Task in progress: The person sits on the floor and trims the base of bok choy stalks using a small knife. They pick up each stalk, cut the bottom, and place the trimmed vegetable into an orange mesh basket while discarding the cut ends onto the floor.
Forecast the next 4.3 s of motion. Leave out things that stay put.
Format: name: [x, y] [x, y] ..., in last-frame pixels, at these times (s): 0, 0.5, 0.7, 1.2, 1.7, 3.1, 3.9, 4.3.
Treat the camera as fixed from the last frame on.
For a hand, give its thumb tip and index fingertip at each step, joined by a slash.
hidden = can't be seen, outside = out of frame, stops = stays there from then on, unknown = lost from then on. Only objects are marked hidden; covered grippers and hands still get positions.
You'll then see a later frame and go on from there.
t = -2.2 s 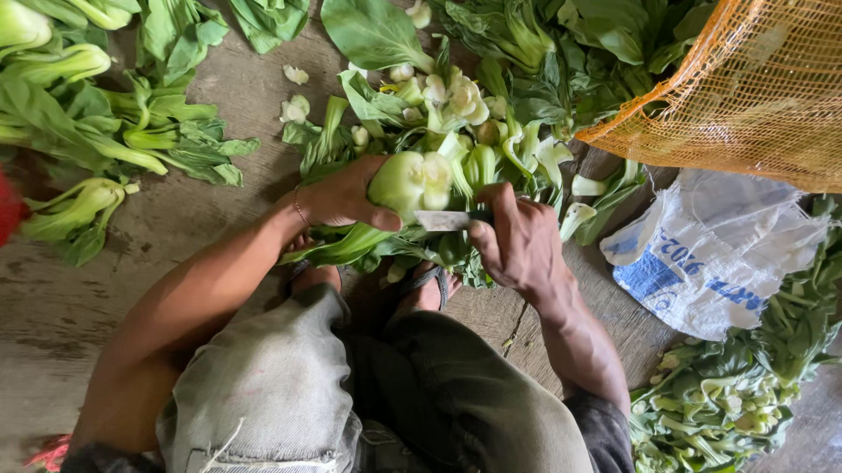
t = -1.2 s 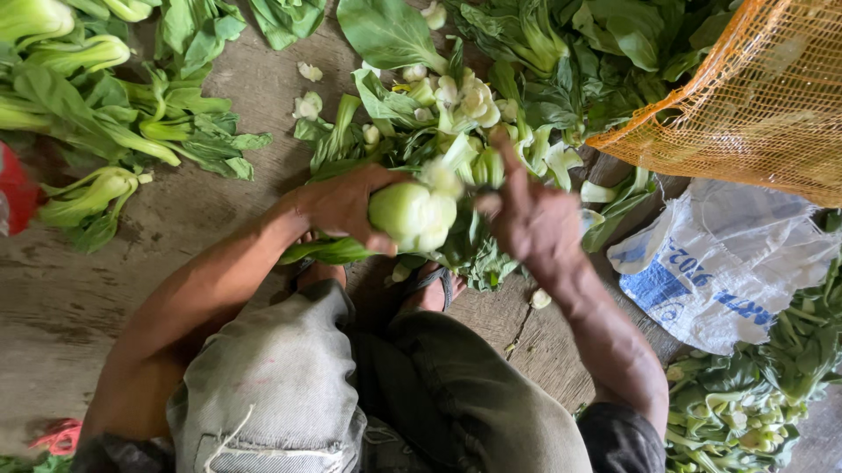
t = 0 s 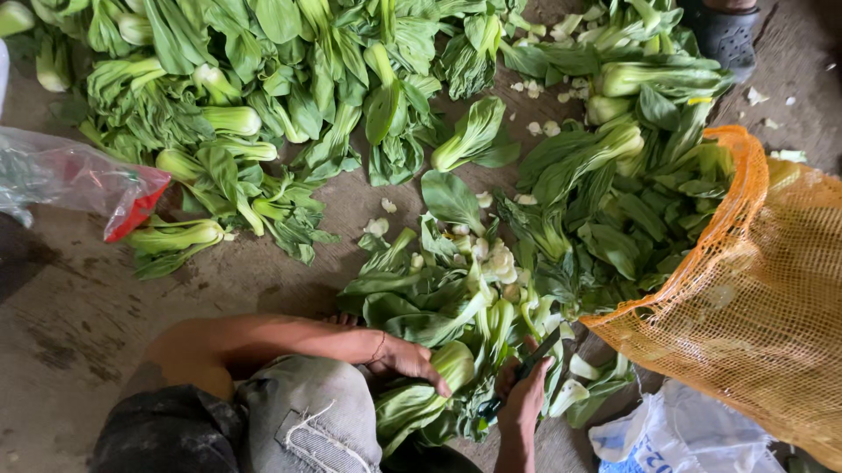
small knife with dark handle: [529, 364] [499, 367] [487, 371] [529, 302] [551, 246] [475, 345] [456, 345] [474, 342]
bok choy with dark leaves: [539, 231] [539, 231] [539, 231] [539, 231] [539, 232] [475, 305] [467, 319] [463, 323]
right hand: [551, 359]/[526, 336] [528, 350]/[499, 332] [510, 351]/[484, 337] [521, 309]/[531, 306] [528, 262]/[565, 247] [486, 350]/[497, 345] [463, 356]/[487, 353] [479, 349]/[497, 350]

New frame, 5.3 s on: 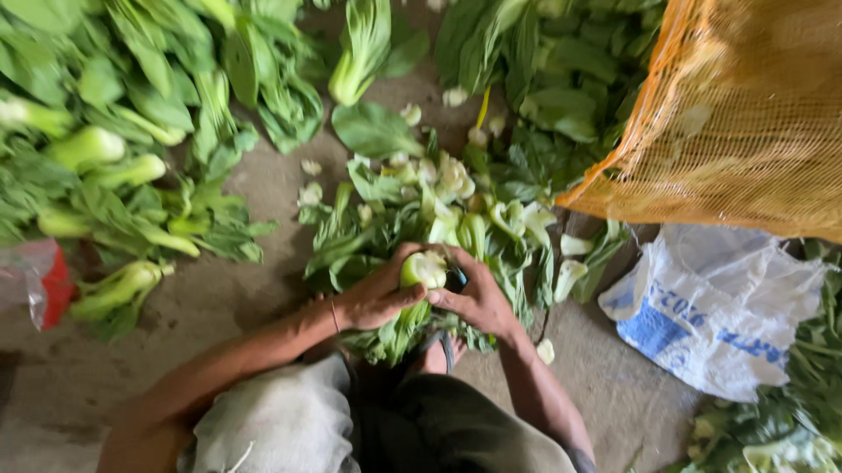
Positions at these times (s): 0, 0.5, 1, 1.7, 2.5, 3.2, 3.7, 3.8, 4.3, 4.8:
small knife with dark handle: [453, 275] [448, 265] [446, 258] [490, 267] [504, 262] [504, 196] [548, 111] [554, 109] [662, 130] hidden
bok choy with dark leaves: [418, 279] [410, 271] [409, 265] [447, 272] hidden hidden hidden hidden hidden hidden
orange mesh sack: [737, 131] [737, 131] [737, 131] [737, 131] [737, 131] [737, 131] [726, 132] [727, 134] [766, 146] [765, 167]
left hand: [424, 294]/[434, 252] [417, 286]/[433, 243] [414, 276]/[428, 243] [457, 307]/[461, 271] [124, 91]/[151, 46] [294, 176]/[295, 171] [292, 184]/[294, 180] [299, 187]/[301, 183] [310, 196]/[311, 192] [301, 206]/[304, 202]
right hand: [429, 298]/[432, 248] [411, 284]/[425, 252] [420, 272]/[439, 247] [467, 268]/[467, 243] [484, 256]/[488, 237] [495, 210]/[509, 202] [573, 139]/[570, 89] [575, 133]/[573, 90] [612, 138]/[688, 103] [635, 126]/[666, 103]

